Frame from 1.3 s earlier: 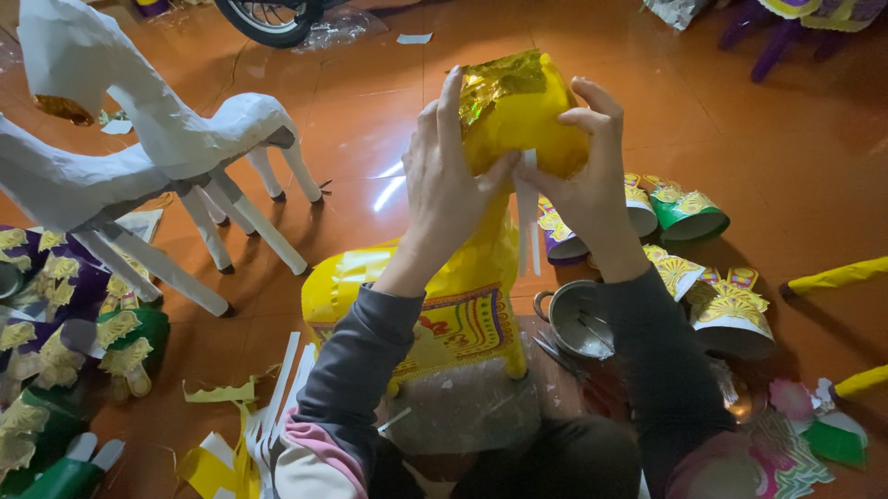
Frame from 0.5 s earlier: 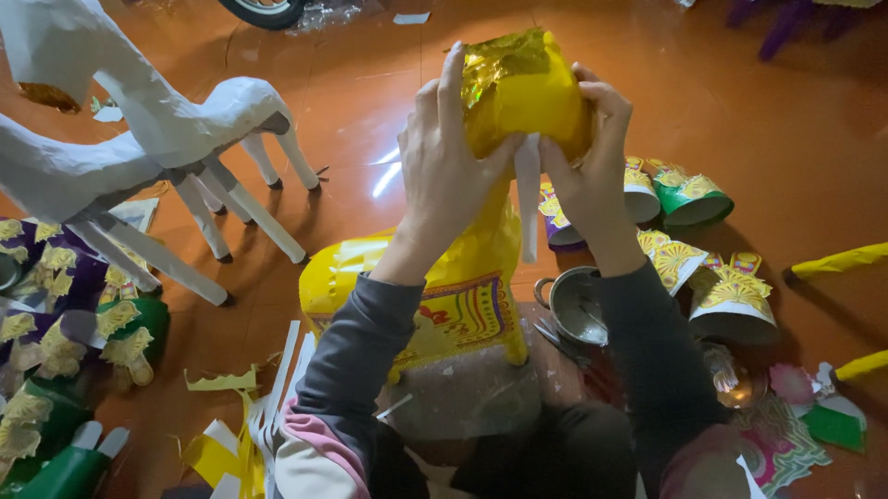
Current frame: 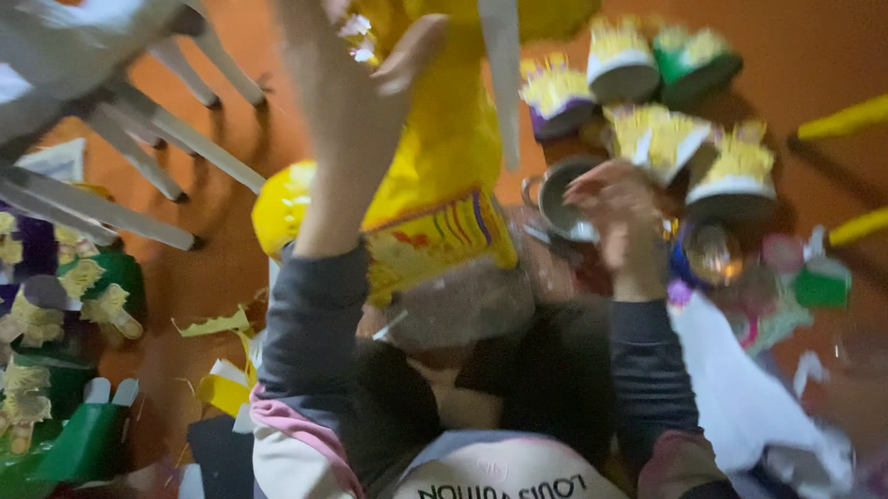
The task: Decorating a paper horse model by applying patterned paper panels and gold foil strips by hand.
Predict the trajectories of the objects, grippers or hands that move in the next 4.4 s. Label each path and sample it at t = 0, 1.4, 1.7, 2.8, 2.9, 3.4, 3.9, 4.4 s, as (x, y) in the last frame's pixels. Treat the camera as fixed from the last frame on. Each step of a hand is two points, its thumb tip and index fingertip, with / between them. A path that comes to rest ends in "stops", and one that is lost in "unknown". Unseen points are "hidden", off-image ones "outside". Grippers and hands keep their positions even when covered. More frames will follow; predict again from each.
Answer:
small patterned paper ornament: hidden hidden (734, 242) (509, 294) (532, 258) (546, 214) (497, 256) (439, 265)
left hand: (432, 21)/outside (519, 332)/(523, 307) (532, 328)/(539, 305) (494, 298)/(488, 271) (485, 297)/(476, 267) (485, 297)/(489, 286) (489, 274)/(496, 274) (419, 264)/(411, 262)
right hand: (605, 187)/(589, 179) (717, 254)/(722, 268) (730, 254)/(731, 249) (519, 288)/(517, 286) (550, 258)/(539, 250) (545, 228)/(543, 208) (513, 292)/(512, 253) (461, 266)/(459, 258)

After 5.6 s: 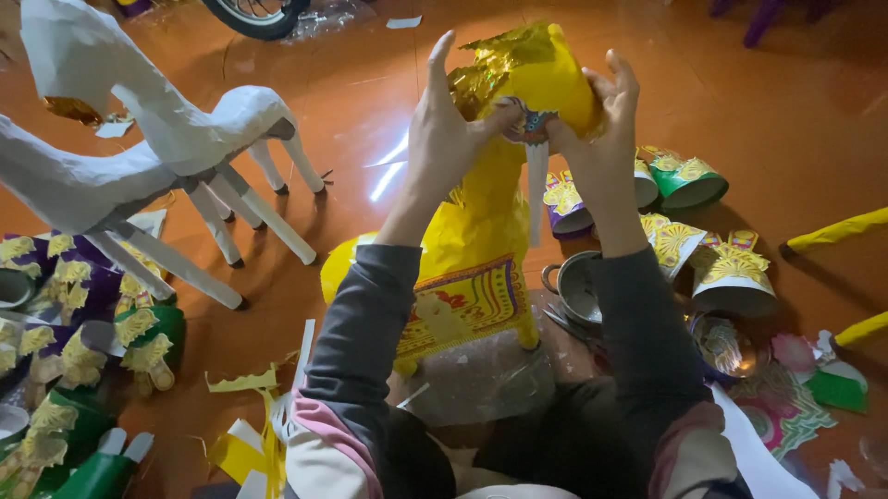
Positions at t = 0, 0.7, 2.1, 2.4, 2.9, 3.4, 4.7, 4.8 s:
pink patterned paper saddle panel: (777, 409) (777, 409) (838, 416) (655, 352) (497, 417) (486, 393) stops
thin glue applicator sticks: (627, 301) (627, 301) (627, 301) (627, 301) (621, 292) (596, 313) (474, 373) (490, 368)
left hand: (517, 111)/(453, 36) (487, 168)/(454, 137) (529, 416)/(533, 401) (588, 434)/(584, 392) (479, 428)/(475, 421) (476, 397)/(471, 383) (473, 400)/(476, 397) (472, 398)/(475, 398)
right hand: (552, 122)/(611, 58) (630, 281)/(634, 269) (852, 454)/(848, 448) (658, 392)/(657, 400) (635, 303)/(638, 298) (609, 339)/(618, 331) (492, 411)/(480, 376) (494, 400)/(490, 367)

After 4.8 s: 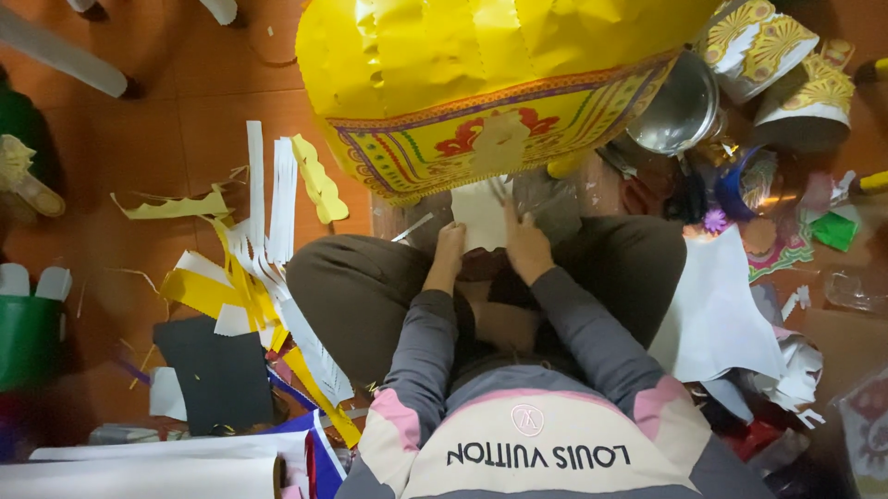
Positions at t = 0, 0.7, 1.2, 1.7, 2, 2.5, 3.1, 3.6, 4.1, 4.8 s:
pink patterned paper saddle panel: (480, 213) (481, 206) (483, 205) (498, 223) (506, 258) (503, 273) outside (449, 11) (445, 19) (467, 35)
thin glue applicator sticks: (505, 198) (510, 218) (511, 268) (693, 139) (696, 160) (696, 160) hidden hidden hidden hidden
left hand: (465, 223)/(465, 220) (487, 244)/(463, 228) (461, 201)/(461, 208) (497, 264)/(469, 226) (469, 241)/(470, 242) (471, 266)/(463, 249) outside (409, 1)/outside (476, 108)/outside (476, 126)/outside
right hand: (511, 236)/(508, 198) (541, 276)/(533, 235) (540, 320)/(522, 285) (706, 185)/(708, 190) (579, 241)/(559, 196) (537, 257)/(513, 233) outside (501, 2)/outside outside outside

